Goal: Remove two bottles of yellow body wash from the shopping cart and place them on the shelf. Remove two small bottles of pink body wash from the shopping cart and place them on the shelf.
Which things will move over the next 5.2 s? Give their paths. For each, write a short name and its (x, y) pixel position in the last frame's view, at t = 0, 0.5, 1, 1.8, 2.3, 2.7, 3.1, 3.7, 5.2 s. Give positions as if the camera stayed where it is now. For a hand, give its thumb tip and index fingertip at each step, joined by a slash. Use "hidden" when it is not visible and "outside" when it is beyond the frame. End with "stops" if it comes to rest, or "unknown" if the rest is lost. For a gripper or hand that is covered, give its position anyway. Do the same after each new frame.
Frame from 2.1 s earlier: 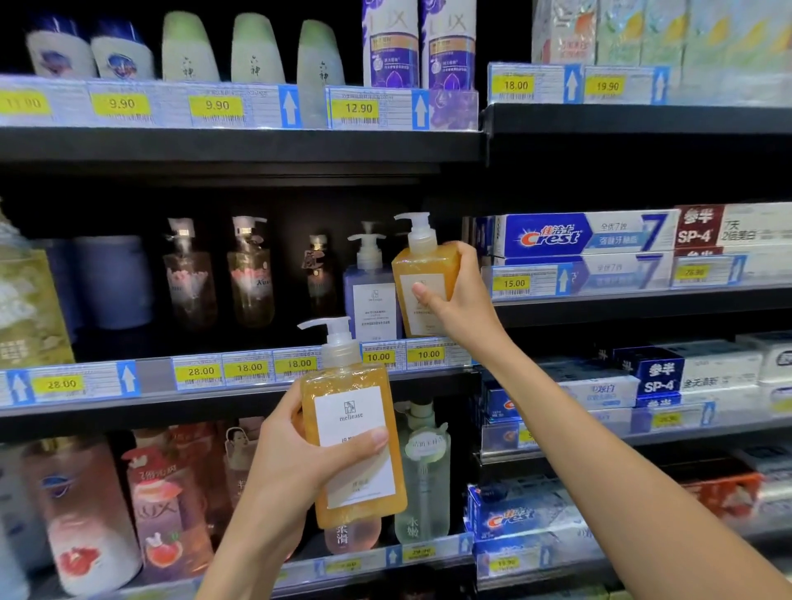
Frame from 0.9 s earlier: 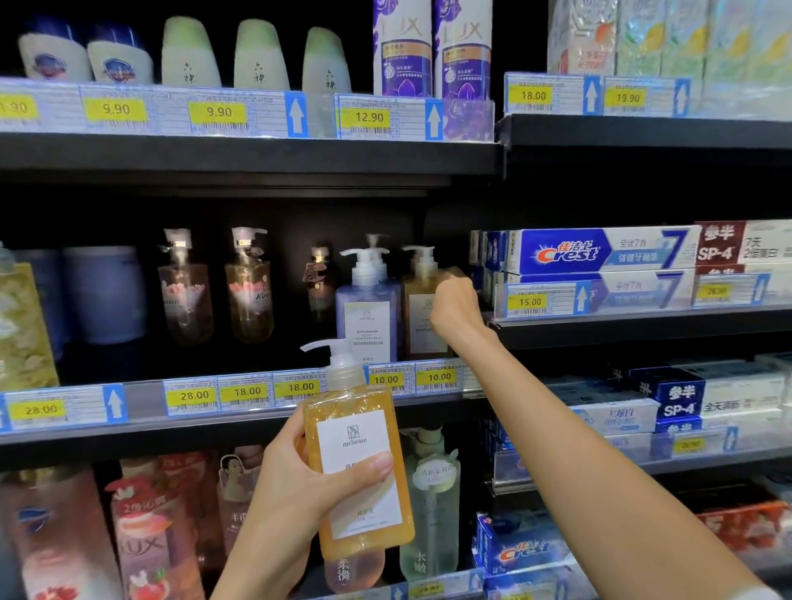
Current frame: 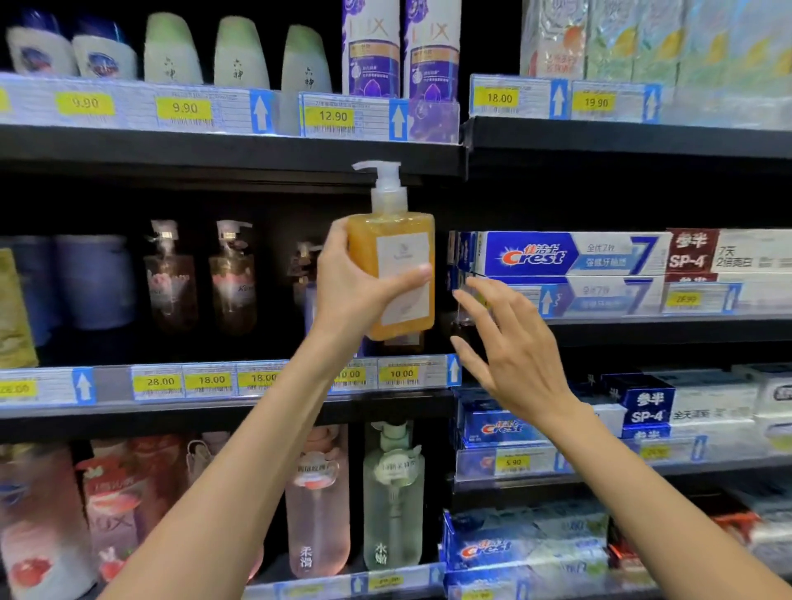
yellow square pump bottle: (392, 272) (415, 308) (416, 315) (411, 315) stops
left hand: (433, 270)/(379, 225) (440, 305)/(409, 285) (422, 308)/(409, 309) (404, 314)/(396, 312) (391, 318)/(387, 311) (297, 300)/(273, 275) (331, 314)/(297, 288) (348, 316)/(320, 307) outside/(585, 578)
right hand: (457, 330)/(465, 290) (460, 332)/(471, 287) (464, 330)/(472, 290) (467, 333)/(471, 291) (467, 333)/(471, 291) (467, 332)/(471, 293) (418, 294)/(432, 269) (410, 299)/(431, 285) outside

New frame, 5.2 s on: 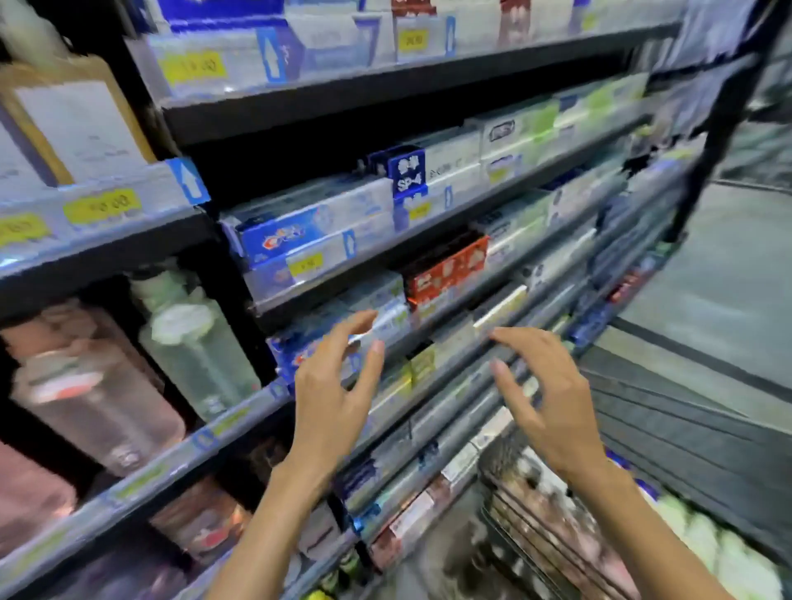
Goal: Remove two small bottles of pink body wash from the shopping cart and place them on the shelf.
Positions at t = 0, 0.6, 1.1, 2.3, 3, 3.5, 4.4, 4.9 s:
large amber pump bottle with floral label: hidden (627, 588) (627, 588) (639, 584) (708, 573) (703, 547) (295, 523) outside
small pink bottle: hidden (594, 552) (594, 552) (600, 546) (619, 542) (617, 504) (129, 539) hidden
left hand: (381, 340)/(379, 319) (604, 486)/(586, 462) (594, 490)/(593, 493) (599, 557)/(587, 555) (633, 561)/(620, 557) (635, 505)/(618, 508) (152, 510)/(168, 502) unknown
right hand: (494, 361)/(489, 339) (717, 556)/(715, 525) (743, 535)/(727, 529) (622, 570)/(633, 587) (679, 561)/(694, 562) (675, 541)/(688, 535) (254, 545)/(275, 511) outside

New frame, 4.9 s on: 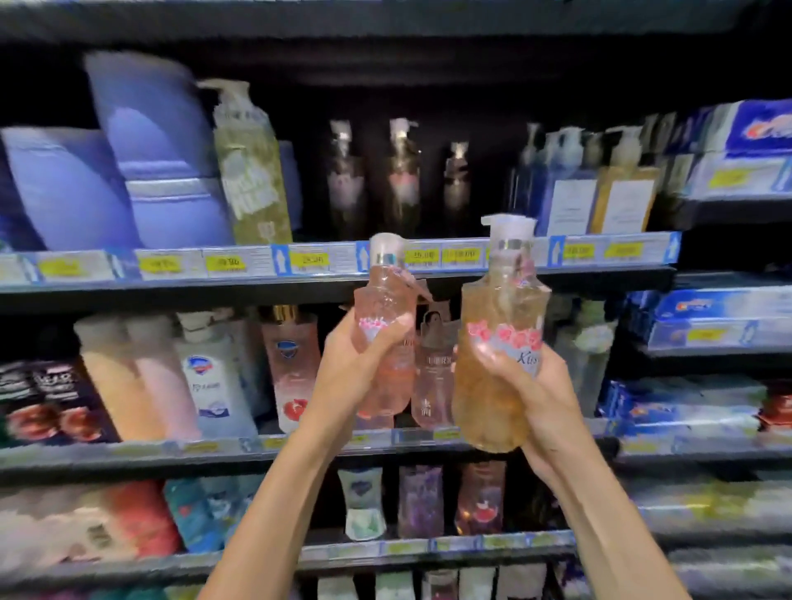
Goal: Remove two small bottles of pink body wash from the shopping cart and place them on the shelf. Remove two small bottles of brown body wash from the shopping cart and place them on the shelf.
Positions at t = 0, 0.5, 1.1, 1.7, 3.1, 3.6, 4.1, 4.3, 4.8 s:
large amber pump bottle with floral label: (499, 353) (464, 207) (417, 189) (403, 191) stops
small pink bottle: (385, 336) (349, 261) (334, 245) (320, 257) (473, 199) (466, 198) stops
left hand: (416, 319)/(409, 312) (370, 241)/(372, 244) (356, 227)/(358, 225) (337, 239)/(341, 234) (495, 208)/(475, 188) (482, 201)/(462, 190) (537, 292)/(539, 286) (619, 439)/(624, 419) outside
right hand: (482, 358)/(474, 333) (434, 186)/(436, 210) (383, 186)/(398, 202) (380, 205)/(395, 192) (528, 272)/(525, 245) (529, 273)/(525, 241) (613, 368)/(607, 340) (735, 515)/(736, 480) outside

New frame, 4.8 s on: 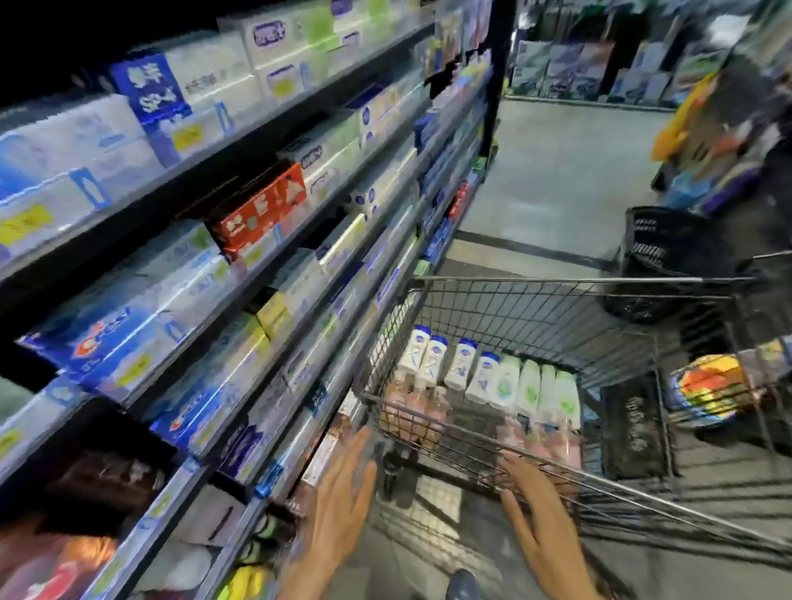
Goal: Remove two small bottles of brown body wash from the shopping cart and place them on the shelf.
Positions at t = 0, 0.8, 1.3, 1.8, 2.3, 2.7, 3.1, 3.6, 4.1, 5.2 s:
small brown bottle: (395, 403) (395, 403) (395, 403) (397, 405) (427, 382) (418, 319) (356, 256) outside hidden hidden
small brown bottle with tag: (434, 418) (434, 418) (434, 418) (440, 418) (467, 387) (466, 314) (428, 241) (78, 171) hidden hidden
left hand: (375, 460)/(373, 426) (412, 364)/(409, 351) (425, 381)/(408, 389) (417, 404)/(394, 405) (442, 383)/(434, 379) (435, 309)/(426, 310) (379, 250)/(370, 248) outside unknown
right hand: (499, 493)/(492, 459) (491, 377)/(492, 370) (439, 398)/(447, 407) (428, 418)/(439, 423) (457, 387)/(464, 387) (453, 310)/(454, 318) (411, 243)/(407, 247) (13, 176)/(20, 183) unknown

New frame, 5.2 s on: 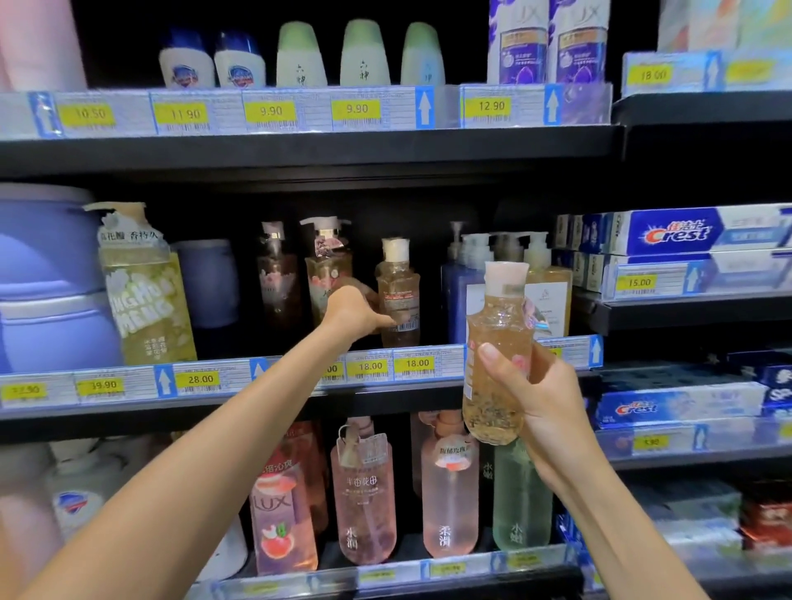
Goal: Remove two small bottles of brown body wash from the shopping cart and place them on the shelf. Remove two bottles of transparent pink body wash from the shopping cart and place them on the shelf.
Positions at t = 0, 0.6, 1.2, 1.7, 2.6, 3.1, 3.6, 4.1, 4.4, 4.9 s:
small brown bottle: (397, 299) (398, 296) (388, 285) (376, 272) (376, 272) hidden hidden hidden hidden hidden
small brown bottle with tag: (499, 361) (511, 354) (395, 287) (403, 299) (401, 300) (401, 300) hidden hidden hidden hidden
left hand: (403, 319)/(377, 321) (401, 297)/(374, 295) (374, 386)/(381, 360) (372, 386)/(381, 360) (366, 374)/(375, 350) outside outside outside outside unknown
right hand: (479, 353)/(479, 327) (508, 350)/(500, 326) (372, 279)/(389, 272) (384, 328)/(413, 324) (431, 316)/(435, 297) outside unknown

